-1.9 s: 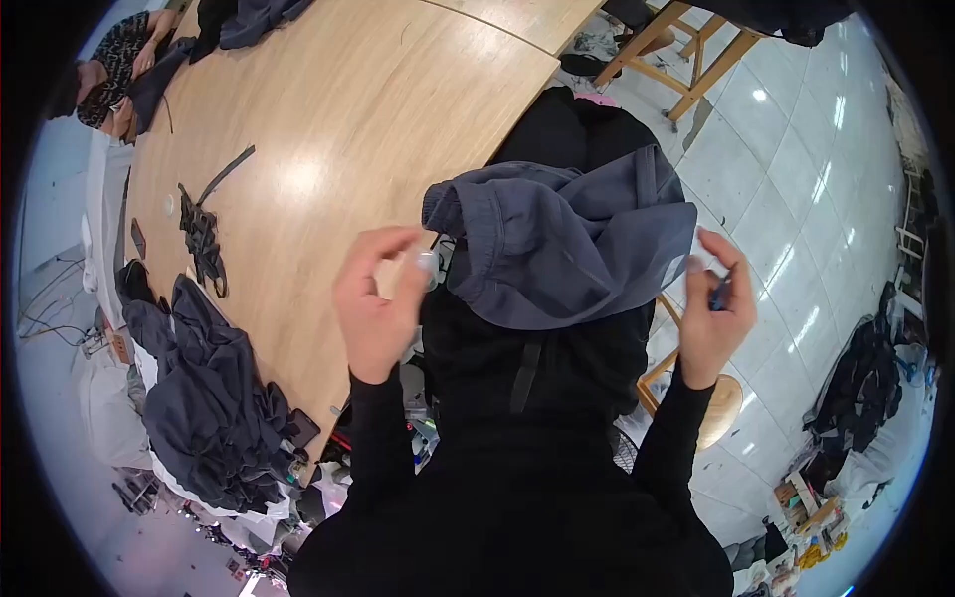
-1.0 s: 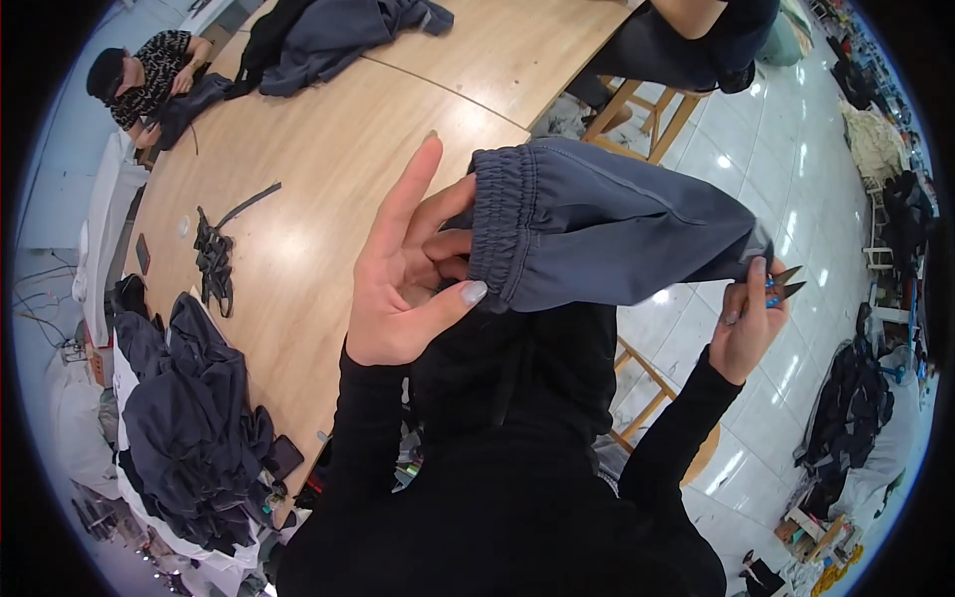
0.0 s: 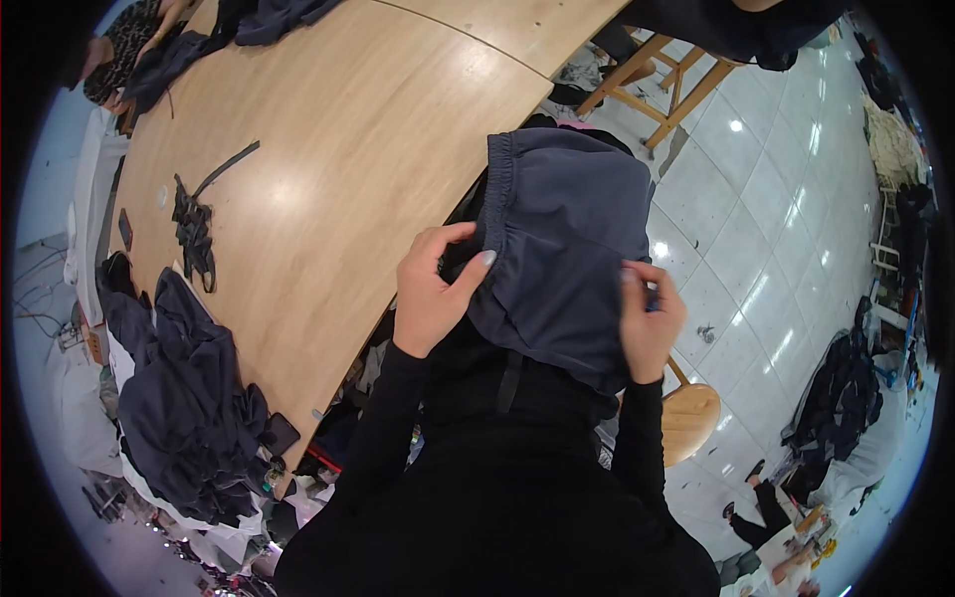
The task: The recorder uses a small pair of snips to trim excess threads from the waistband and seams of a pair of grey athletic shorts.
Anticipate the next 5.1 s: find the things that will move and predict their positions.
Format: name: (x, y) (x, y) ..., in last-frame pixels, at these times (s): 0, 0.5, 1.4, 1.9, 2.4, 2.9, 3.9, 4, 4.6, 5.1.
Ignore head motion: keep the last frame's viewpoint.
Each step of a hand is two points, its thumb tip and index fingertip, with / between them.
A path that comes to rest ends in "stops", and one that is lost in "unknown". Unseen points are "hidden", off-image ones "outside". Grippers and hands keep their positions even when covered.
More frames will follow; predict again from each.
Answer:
grey athletic shorts: (564, 254) (558, 252) (562, 245) (629, 255) stops
blue-handled thread snips: (652, 296) (675, 263) (715, 256) (551, 133) hidden hidden hidden hidden hidden hidden
left hand: (477, 251)/(468, 231) (462, 242)/(454, 240) (473, 230)/(469, 197) (574, 137)/(583, 136) (595, 106)/(590, 105) (603, 110)/(597, 110) (589, 105)/(582, 102) stops
right hand: (632, 273)/(633, 267) (655, 246)/(656, 251) (696, 246)/(701, 230) (585, 219)/(617, 144) (446, 223)/(474, 226) (412, 285)/(442, 272) (408, 319)/(425, 289) (424, 289)/(441, 264) (418, 237)/(455, 234) (372, 306)/(414, 283)

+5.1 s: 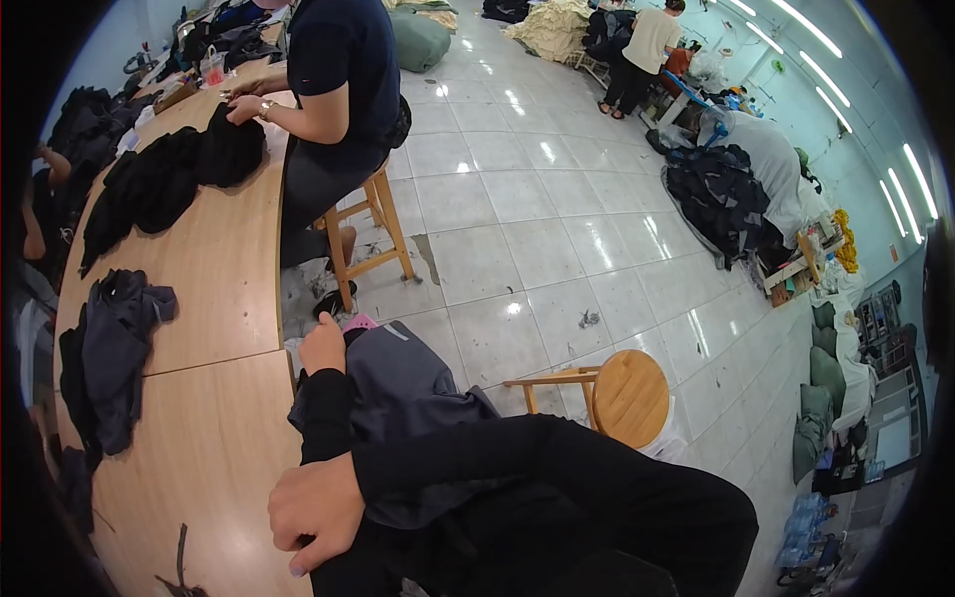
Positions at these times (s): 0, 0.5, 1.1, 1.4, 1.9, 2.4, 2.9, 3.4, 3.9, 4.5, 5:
right hand: (306, 573)/(318, 544) (313, 587)/(312, 556) (320, 581)/(317, 548) (321, 586)/(319, 552) (318, 578)/(317, 548) (319, 596)/(317, 574) (324, 587)/(319, 559) outside/(326, 571) (338, 592)/(335, 563) outside (389, 590)/(363, 565)

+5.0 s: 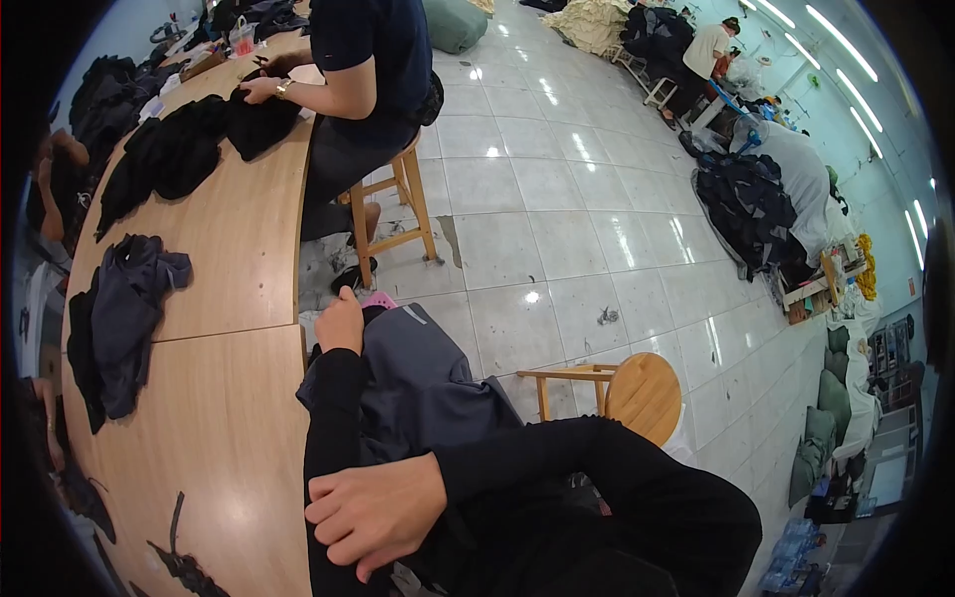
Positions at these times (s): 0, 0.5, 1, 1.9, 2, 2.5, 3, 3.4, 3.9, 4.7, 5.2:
blue-handled thread snips: hidden hidden hidden hidden hidden (437, 337) (487, 295) (514, 332) (511, 345) (505, 365) (514, 365)
left hand: (345, 300)/(342, 303) (342, 302)/(337, 303) (345, 301)/(339, 300) (341, 303)/(335, 304) (344, 303)/(339, 302) (410, 333)/(418, 308) (572, 472)/(619, 431) (589, 432)/(608, 400) (628, 493)/(668, 453) (606, 425)/(614, 407) (585, 421)/(595, 393)
right hand: (384, 578)/(361, 551) (360, 540)/(355, 539) (368, 508)/(350, 502) (358, 542)/(347, 537) (361, 538)/(347, 534) (427, 347)/(420, 329) (487, 278)/(471, 285) (507, 336)/(506, 348) (504, 365)/(508, 367) (504, 378)/(509, 375) (533, 400)/(536, 398)

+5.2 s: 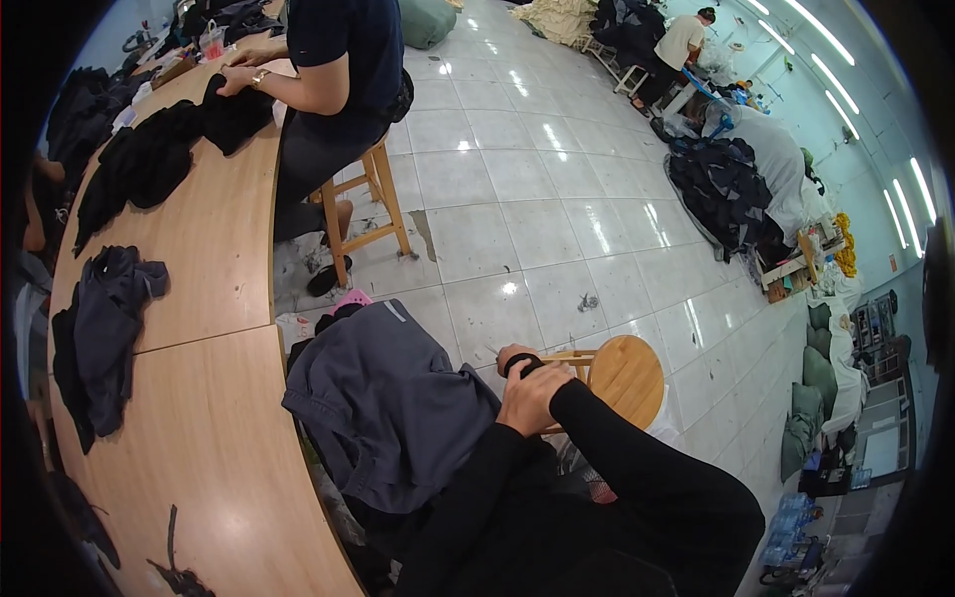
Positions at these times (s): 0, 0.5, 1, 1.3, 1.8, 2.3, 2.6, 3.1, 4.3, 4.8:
grey athletic shorts: (385, 404) (385, 404) (385, 404) (385, 404) (385, 404) (385, 404) (385, 404) (385, 404) (373, 421) (364, 398)
blue-handled thread snips: (492, 355) (483, 358) (483, 367) (492, 364) (488, 365) (492, 350) (495, 339) (501, 316) (436, 363) (409, 389)
left hand: (567, 406)/(574, 376) (611, 456)/(634, 413) (569, 419)/(577, 391) (557, 409)/(567, 384) (609, 479)/(644, 416) (605, 430)/(611, 393) (568, 414)/(573, 405) (331, 469)/(310, 458) (321, 460)/(315, 458) (415, 445)/(401, 430)
right hand: (514, 389)/(517, 386) (488, 365)/(494, 364) (500, 384)/(506, 378) (533, 401)/(539, 390) (490, 373)/(502, 372) (495, 352)/(508, 353) (529, 363)/(541, 363) (481, 313)/(474, 322) (414, 367)/(417, 371) (381, 405)/(381, 388)

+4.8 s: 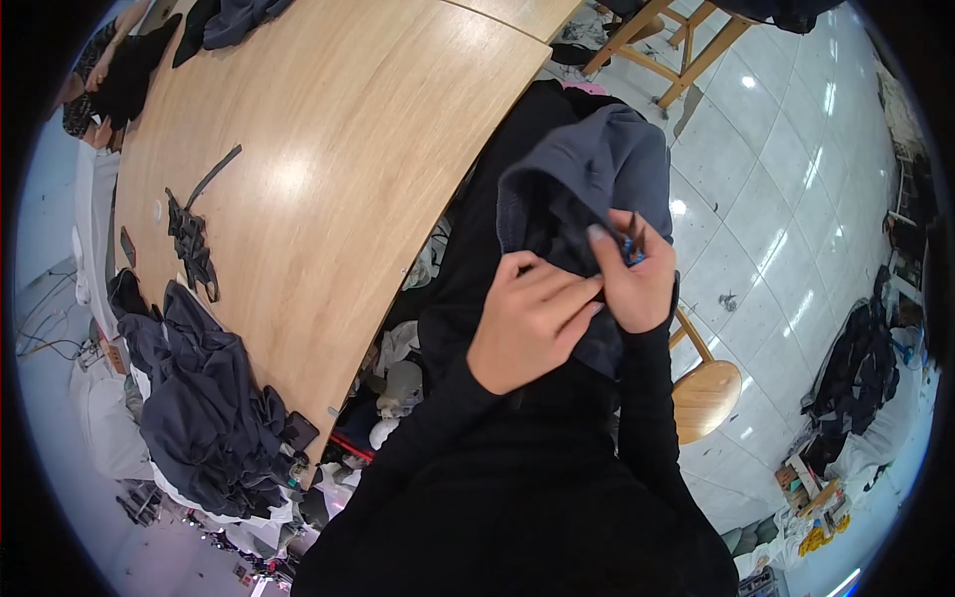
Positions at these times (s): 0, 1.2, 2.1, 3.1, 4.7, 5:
grey athletic shorts: (585, 209) (592, 247) (591, 224) (594, 199) (573, 211) (573, 201)
blue-handled thread snips: (631, 248) (718, 269) (676, 270) (701, 245) (669, 277) (671, 259)
left hand: (590, 306)/(599, 285) (439, 217)/(462, 226) (485, 212)/(523, 199) (588, 307)/(623, 268) (449, 215)/(456, 239) (506, 223)/(488, 201)
right hand: (592, 232)/(602, 214) (707, 255)/(682, 254) (660, 252)/(647, 245) (685, 226)/(706, 209) (652, 292)/(649, 276) (646, 246)/(648, 237)

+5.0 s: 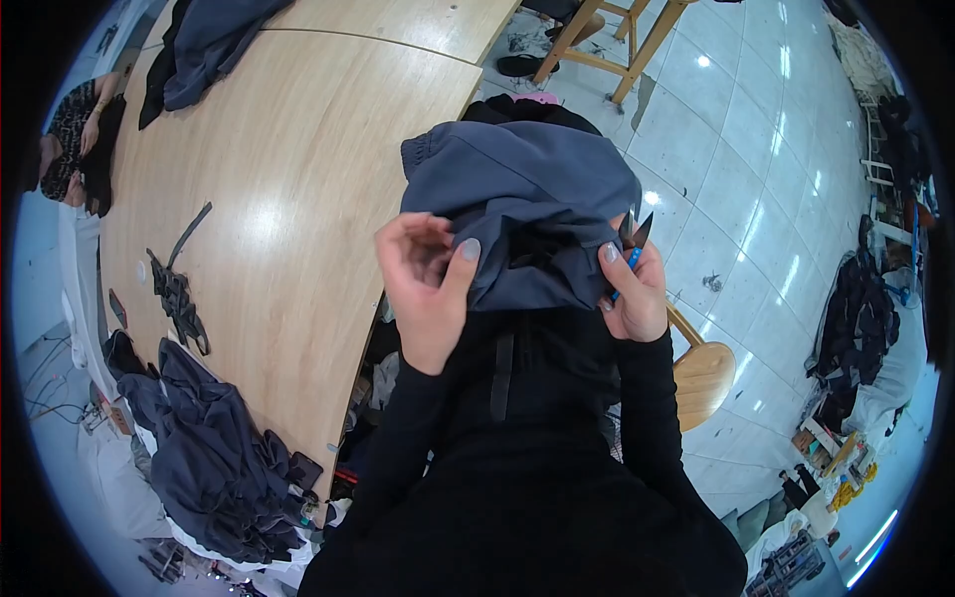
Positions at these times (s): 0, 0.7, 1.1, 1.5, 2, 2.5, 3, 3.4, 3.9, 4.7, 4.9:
grey athletic shorts: (522, 213) (527, 212) (519, 214) (513, 216) (518, 217) (514, 227) (513, 224) (519, 213) (511, 217) (522, 210) (547, 198)
blue-handled thread snips: (630, 254) (610, 245) (585, 236) (631, 261) (625, 243) (578, 341) (600, 318) (579, 298) (588, 248) (654, 235) (701, 241)
left hand: (459, 245)/(441, 226) (527, 264)/(532, 247) (463, 303)/(448, 288) (437, 264)/(433, 250) (472, 267)/(455, 239) (413, 244)/(395, 209) (452, 310)/(453, 252) (489, 286)/(501, 249) (426, 249)/(431, 242) (556, 305)/(522, 256) (557, 268)/(554, 251)
right hand: (602, 246)/(604, 236) (573, 237)/(588, 237) (560, 238)/(574, 231) (571, 267)/(584, 214) (587, 236)/(585, 238) (542, 351)/(536, 340) (552, 330)/(549, 320) (531, 304)/(529, 287) (536, 264)/(547, 218) (626, 231)/(631, 223) (672, 225)/(676, 217)

